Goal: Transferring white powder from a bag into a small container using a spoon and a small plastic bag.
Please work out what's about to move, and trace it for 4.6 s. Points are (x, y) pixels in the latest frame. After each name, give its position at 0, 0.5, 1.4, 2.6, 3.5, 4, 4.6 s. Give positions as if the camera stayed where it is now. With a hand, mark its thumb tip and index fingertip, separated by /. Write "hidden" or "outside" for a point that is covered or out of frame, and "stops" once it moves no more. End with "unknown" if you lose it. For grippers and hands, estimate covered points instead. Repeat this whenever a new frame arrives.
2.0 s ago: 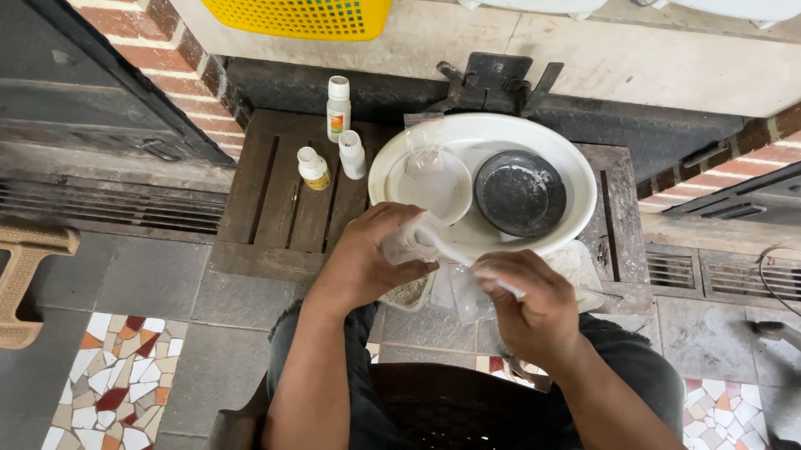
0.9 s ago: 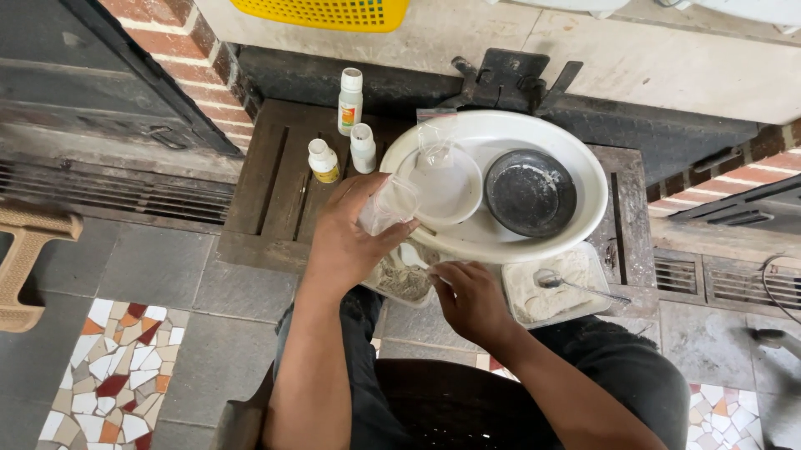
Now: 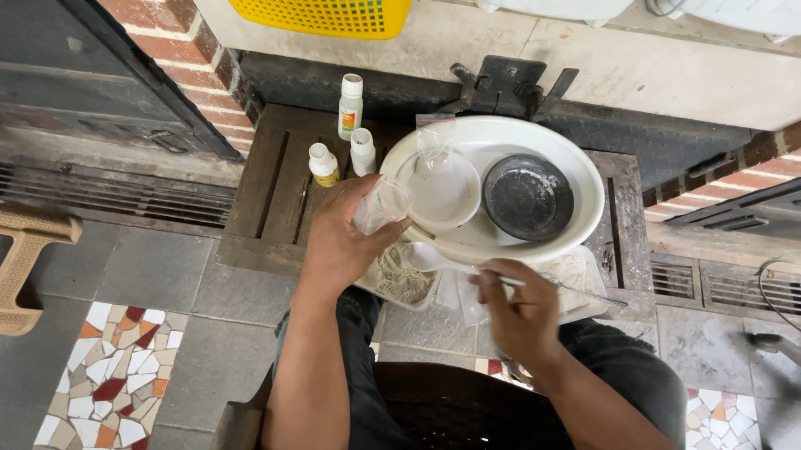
white plastic spoon: (448, 264) (482, 247) (415, 267) (418, 269) (492, 247) (460, 259) (412, 270)
small clear plastic bag: (379, 206) (417, 239) (386, 210) (390, 214) (406, 228) (411, 239) (379, 207)
left hand: (401, 224)/(382, 179) (438, 266)/(433, 211) (404, 228)/(387, 182) (407, 233)/(394, 183) (425, 251)/(415, 200) (434, 269)/(431, 210) (403, 222)/(382, 179)
right hand: (481, 273)/(474, 272) (519, 275)/(520, 260) (430, 276)/(428, 274) (429, 286)/(428, 282) (549, 266)/(541, 260) (498, 288)/(484, 286) (427, 282)/(427, 277)

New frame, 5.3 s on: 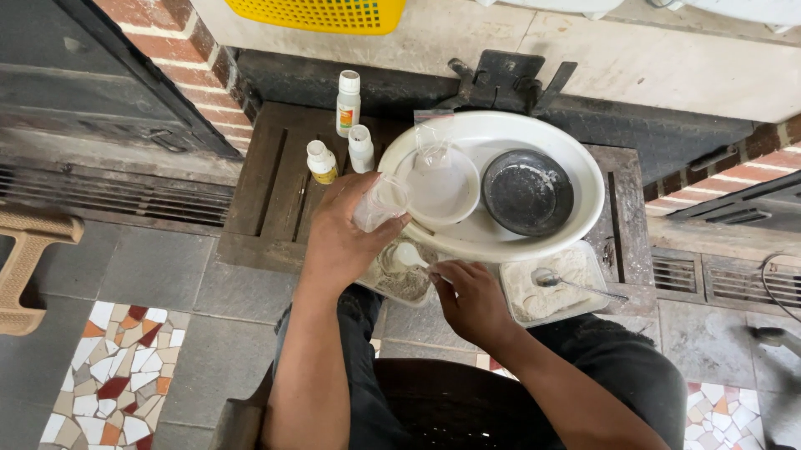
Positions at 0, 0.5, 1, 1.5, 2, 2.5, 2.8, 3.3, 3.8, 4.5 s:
white plastic spoon: (418, 261) (415, 264) (422, 262) (420, 264) (426, 262) (491, 244) (468, 250) (447, 266) (406, 259) (415, 257)
small clear plastic bag: (379, 204) (378, 204) (375, 202) (375, 204) (376, 203) (396, 218) (412, 239) (368, 198) (373, 200) (376, 202)
left hand: (400, 219)/(381, 174) (401, 220)/(383, 175) (400, 218)/(379, 175) (397, 218)/(380, 173) (397, 218)/(378, 175) (415, 241)/(406, 191) (435, 265)/(433, 213) (395, 211)/(373, 170) stops
right hand: (433, 273)/(429, 271) (427, 279)/(424, 274) (444, 273)/(439, 270) (435, 273)/(431, 272) (447, 272)/(442, 270) (548, 265)/(541, 261) (502, 270)/(494, 268) (479, 289)/(473, 286) (421, 270)/(420, 267) (430, 266)/(426, 262)

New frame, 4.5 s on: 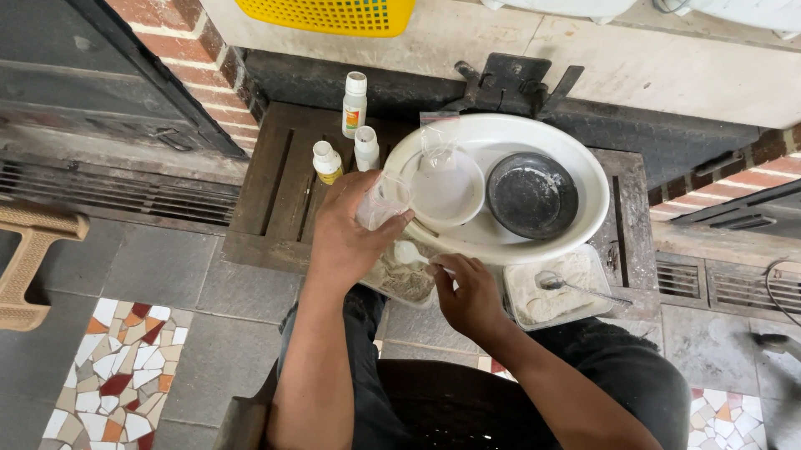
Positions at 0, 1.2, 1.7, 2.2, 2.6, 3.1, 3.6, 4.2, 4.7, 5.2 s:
white plastic spoon: (419, 257) (436, 259) (489, 241) (477, 260) (426, 267) (425, 264) (430, 261) (488, 243) (482, 260) (419, 265)
small clear plastic bag: (382, 202) (372, 197) (412, 228) (386, 206) (373, 197) (372, 196) (370, 196) (407, 227) (391, 211) (383, 205)
left hand: (403, 217)/(381, 174) (400, 210)/(373, 171) (435, 253)/(429, 201) (412, 224)/(397, 184) (401, 206)/(373, 167) (396, 206)/(370, 168) (399, 206)/(370, 169) (429, 250)/(420, 201) (417, 232)/(402, 190) (406, 220)/(386, 178)
right hand: (434, 267)/(430, 263) (469, 267)/(462, 264) (541, 260)/(532, 258) (520, 294)/(512, 288) (438, 282)/(436, 278) (439, 279)/(436, 276) (453, 268)/(449, 265) (539, 262)/(529, 256) (521, 294)/(515, 285) (435, 275)/(433, 271)

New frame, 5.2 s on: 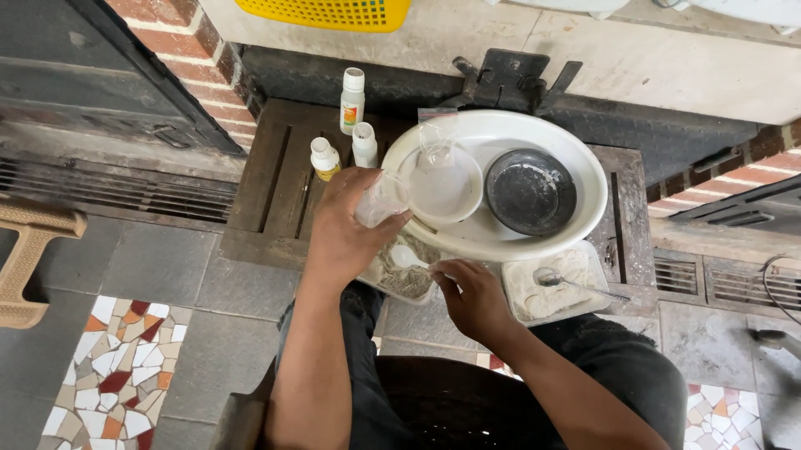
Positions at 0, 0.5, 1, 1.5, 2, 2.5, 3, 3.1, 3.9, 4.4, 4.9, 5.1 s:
white plastic spoon: (417, 261) (419, 260) (422, 257) (484, 238) (463, 247) (409, 251) (409, 250) (409, 249) (489, 238) (468, 252) (425, 265) (427, 260)
small clear plastic bag: (380, 201) (383, 201) (380, 201) (400, 222) (403, 228) (374, 197) (377, 198) (375, 198) (401, 219) (405, 230) (392, 206) (392, 207)
left hand: (403, 216)/(383, 174) (405, 217)/(383, 177) (404, 215)/(382, 176) (423, 245)/(411, 197) (427, 250)/(419, 200) (401, 209)/(373, 171) (401, 210)/(373, 173) (400, 210)/(374, 171) (418, 241)/(408, 193) (430, 254)/(424, 202) (412, 226)/(394, 180) (412, 227)/(396, 181)
right hand: (433, 272)/(431, 268) (436, 274)/(431, 272) (441, 267)/(436, 264) (543, 255)/(533, 248) (501, 280)/(490, 275) (427, 274)/(425, 268) (421, 266)/(420, 261) (423, 261)/(421, 257) (544, 256)/(531, 248) (505, 284)/(494, 280) (439, 284)/(439, 287) (439, 279)/(437, 276)

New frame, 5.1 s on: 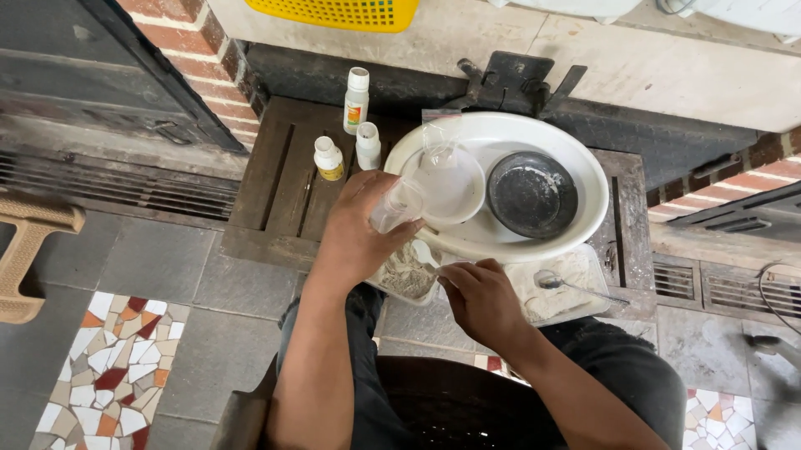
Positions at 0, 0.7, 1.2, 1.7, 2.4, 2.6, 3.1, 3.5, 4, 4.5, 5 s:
white plastic spoon: (429, 260) (431, 255) (491, 244) (477, 250) (406, 261) (405, 259) (421, 254) (419, 259) stops
left hand: (415, 227)/(400, 181) (409, 223)/(395, 179) (415, 233)/(401, 186) (421, 233)/(410, 191) (409, 216)/(387, 175) (408, 214)/(385, 174) (398, 214)/(384, 174) (402, 214)/(384, 173) (407, 215)/(387, 174) stops
right hand: (441, 279)/(438, 276) (452, 266)/(446, 263) (548, 256)/(535, 249) (517, 280)/(508, 275) (420, 274)/(420, 272) (423, 272)/(422, 267) (437, 273)/(433, 271) (435, 277)/(430, 274) (429, 281)/(429, 278) (450, 273)/(445, 269) (436, 275)/(434, 274)

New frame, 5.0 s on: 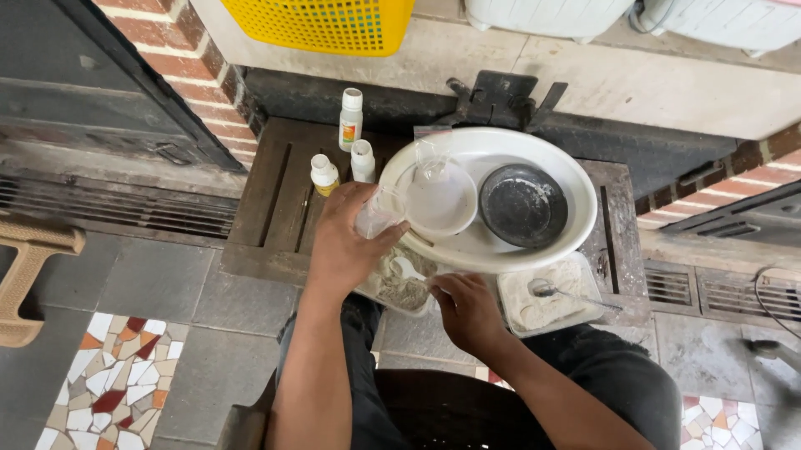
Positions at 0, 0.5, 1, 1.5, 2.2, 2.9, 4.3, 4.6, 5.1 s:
white plastic spoon: (416, 275) (451, 261) (469, 249) (461, 263) (417, 268) (403, 266) (418, 270) (424, 274) (427, 279)
small clear plastic bag: (379, 212) (379, 214) (405, 245) (375, 213) stops
left hand: (402, 226)/(380, 189) (402, 228)/(380, 194) (426, 268)/(420, 223) (400, 227)/(379, 194) stops
right hand: (431, 286)/(429, 285) (503, 269)/(490, 266) (512, 265)/(501, 261) (493, 283)/(480, 281) (434, 280)/(432, 279) (417, 277)/(414, 275) (430, 289)/(421, 291) (437, 294)/(429, 296) (442, 302)/(428, 300)

